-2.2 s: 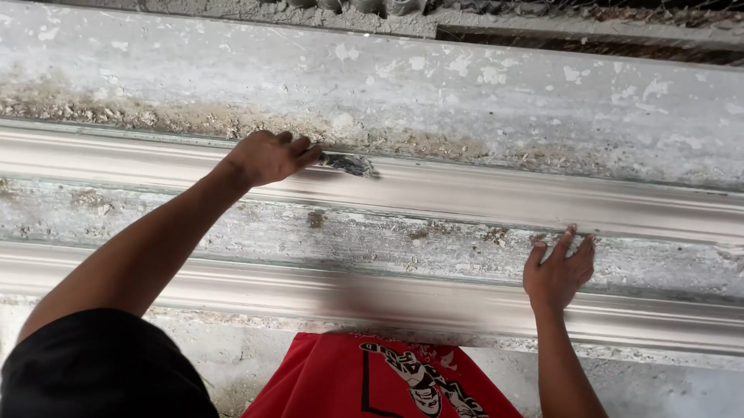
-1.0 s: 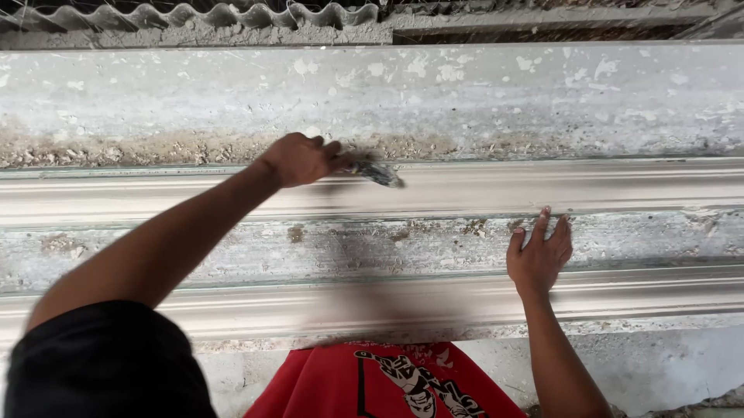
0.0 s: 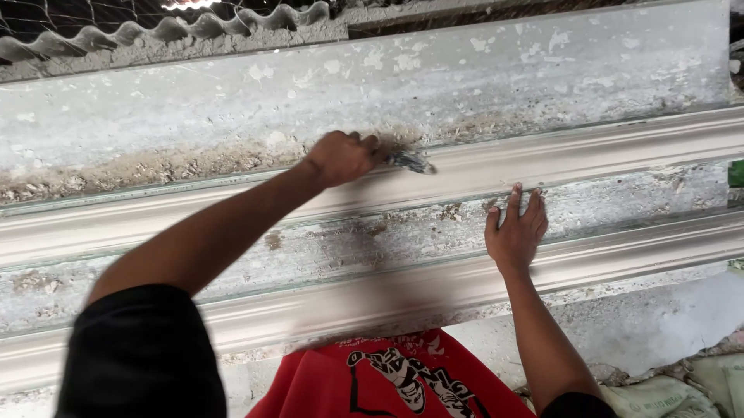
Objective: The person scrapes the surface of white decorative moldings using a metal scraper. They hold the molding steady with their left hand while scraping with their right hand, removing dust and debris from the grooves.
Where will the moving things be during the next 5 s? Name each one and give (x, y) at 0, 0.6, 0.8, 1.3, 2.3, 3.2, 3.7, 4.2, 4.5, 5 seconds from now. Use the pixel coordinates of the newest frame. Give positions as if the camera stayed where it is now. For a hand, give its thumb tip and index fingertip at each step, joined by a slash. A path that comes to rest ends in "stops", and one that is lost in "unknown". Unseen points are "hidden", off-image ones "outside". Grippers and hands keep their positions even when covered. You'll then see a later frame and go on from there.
metal scraper with purple handle: (401, 159) (426, 154) (391, 165) (395, 166) (430, 164) (476, 154) (471, 156) (481, 149) (511, 147) (544, 142)
left hand: (361, 157)/(385, 146) (384, 156)/(395, 140) (371, 178)/(368, 167) (375, 182)/(368, 173) (404, 169)/(408, 158) (438, 156)/(456, 147) (434, 153)/(452, 144) (445, 147)/(462, 139) (477, 148)/(487, 137) (512, 143)/(519, 135)
right hand: (495, 210)/(518, 185) (492, 212)/(515, 187) (491, 211)/(514, 186) (491, 213)/(515, 188) (644, 200)/(655, 177) stops

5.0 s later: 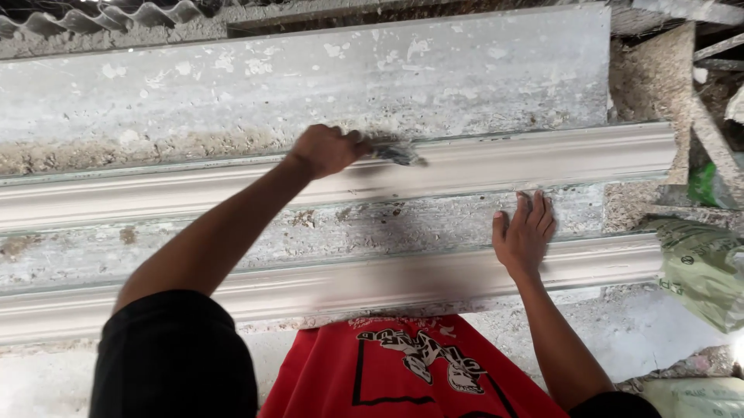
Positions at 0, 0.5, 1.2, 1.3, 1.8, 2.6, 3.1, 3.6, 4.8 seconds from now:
metal scraper with purple handle: (387, 153) (421, 149) (396, 166) (397, 169) (392, 166) (443, 161) (444, 151) (446, 145) (459, 146)
left hand: (351, 152)/(363, 144) (383, 149)/(401, 140) (371, 176)/(366, 164) (371, 177)/(367, 166) (368, 174)/(363, 163) (412, 172)/(412, 157) (402, 155)/(426, 142) (404, 145)/(425, 133) (426, 143)/(448, 132)
right hand: (500, 216)/(522, 196) (499, 216)/(520, 196) (501, 218)/(517, 198) (500, 218)/(516, 199) (503, 217)/(520, 197) (590, 212)/(610, 191) (586, 211)/(601, 195) (588, 211)/(606, 192) (586, 210)/(596, 203)

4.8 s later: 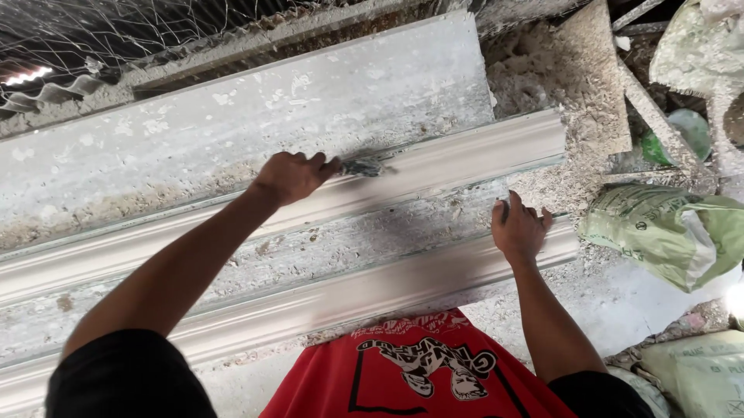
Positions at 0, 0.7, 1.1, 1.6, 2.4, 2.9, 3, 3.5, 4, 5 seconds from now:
metal scraper with purple handle: (355, 168) (398, 156) (394, 157) (409, 154) (410, 165) (403, 156) (412, 160) (427, 154) (438, 149) (448, 140)
left hand: (321, 172)/(341, 157) (360, 163)/(379, 148) (366, 158)/(383, 145) (377, 157)/(397, 143) (395, 183)/(386, 166) (394, 180)/(384, 165) (395, 181)/(385, 164) (400, 170)/(404, 150) (404, 157)/(417, 143) (413, 147)/(428, 134)
right hand: (500, 204)/(511, 195) (500, 204)/(511, 195) (501, 203)/(511, 194) (501, 204)/(512, 194) (502, 203)/(514, 194) (511, 203)/(515, 197) (514, 201)/(517, 199) (514, 194)/(535, 168) (512, 190)/(536, 164) (511, 187)/(539, 160)

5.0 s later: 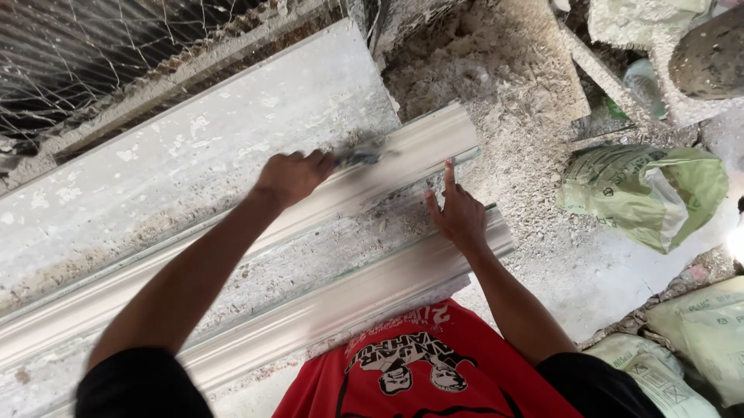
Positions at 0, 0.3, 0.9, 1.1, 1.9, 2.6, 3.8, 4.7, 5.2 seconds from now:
metal scraper with purple handle: (352, 158) (345, 162) (361, 156) (394, 138) (377, 147) (417, 127) (398, 134) (415, 129) (418, 129)
left hand: (316, 172)/(330, 156) (309, 171)/(325, 156) (330, 163)/(339, 149) (354, 152)/(364, 136) (347, 154)/(357, 138) (380, 141)/(386, 127) (373, 140)/(375, 128) (380, 135)/(388, 122) (383, 135)/(386, 122)

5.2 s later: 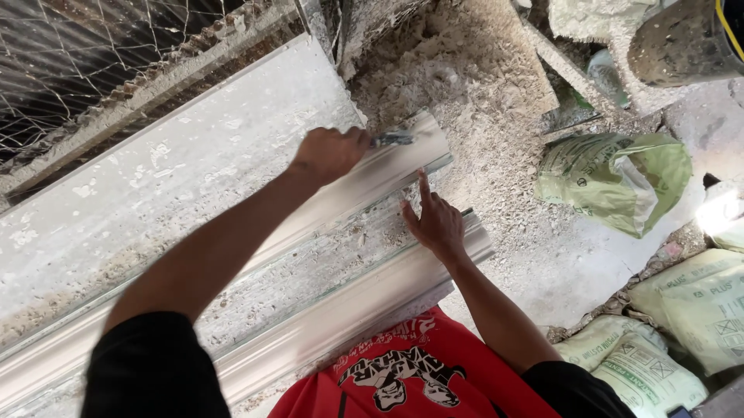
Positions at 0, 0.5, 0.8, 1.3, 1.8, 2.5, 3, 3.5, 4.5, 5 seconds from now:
metal scraper with purple handle: (387, 139) (385, 139) (405, 129) (405, 133) (397, 132) (423, 122) (344, 95) (349, 83) (284, 333) outside
left hand: (352, 148)/(354, 134) (352, 147)/(358, 134) (367, 143)/(372, 129) (369, 144)/(375, 129) (364, 137)/(368, 127) (391, 128)/(393, 115) (339, 97)/(328, 112) (329, 107)/(323, 85) (295, 364)/(274, 352) outside
right hand: (405, 201)/(427, 169) (404, 201)/(426, 168) (405, 202)/(426, 168) (404, 204)/(425, 170) (404, 203)/(427, 170) (403, 204)/(426, 171) (402, 202)/(423, 168) (399, 202)/(421, 169) (405, 200)/(417, 166) (287, 339)/(288, 319)

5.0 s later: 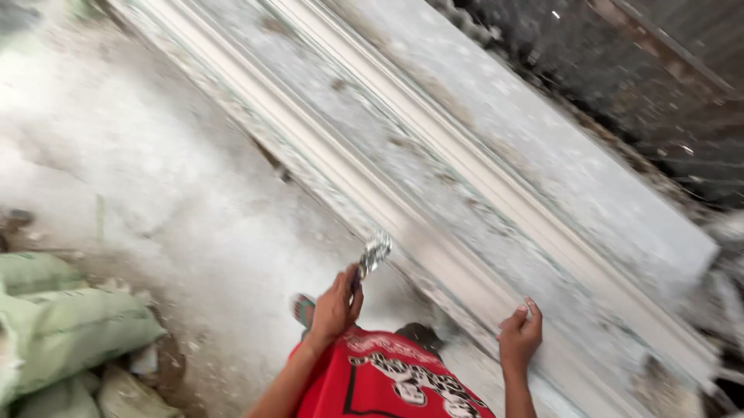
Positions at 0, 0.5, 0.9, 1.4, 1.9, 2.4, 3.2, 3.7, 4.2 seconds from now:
metal scraper with purple handle: (370, 259) (129, 280) (149, 242) (58, 53) outside outside outside outside outside
left hand: (357, 288)/(352, 263) (140, 302)/(124, 292) (154, 257)/(141, 252) (67, 68)/(54, 61) outside outside outside outside outside
right hand: (521, 307)/(525, 300) (296, 211)/(293, 211) (222, 148)/(224, 153) (191, 8)/(194, 15) outside outside outside stops

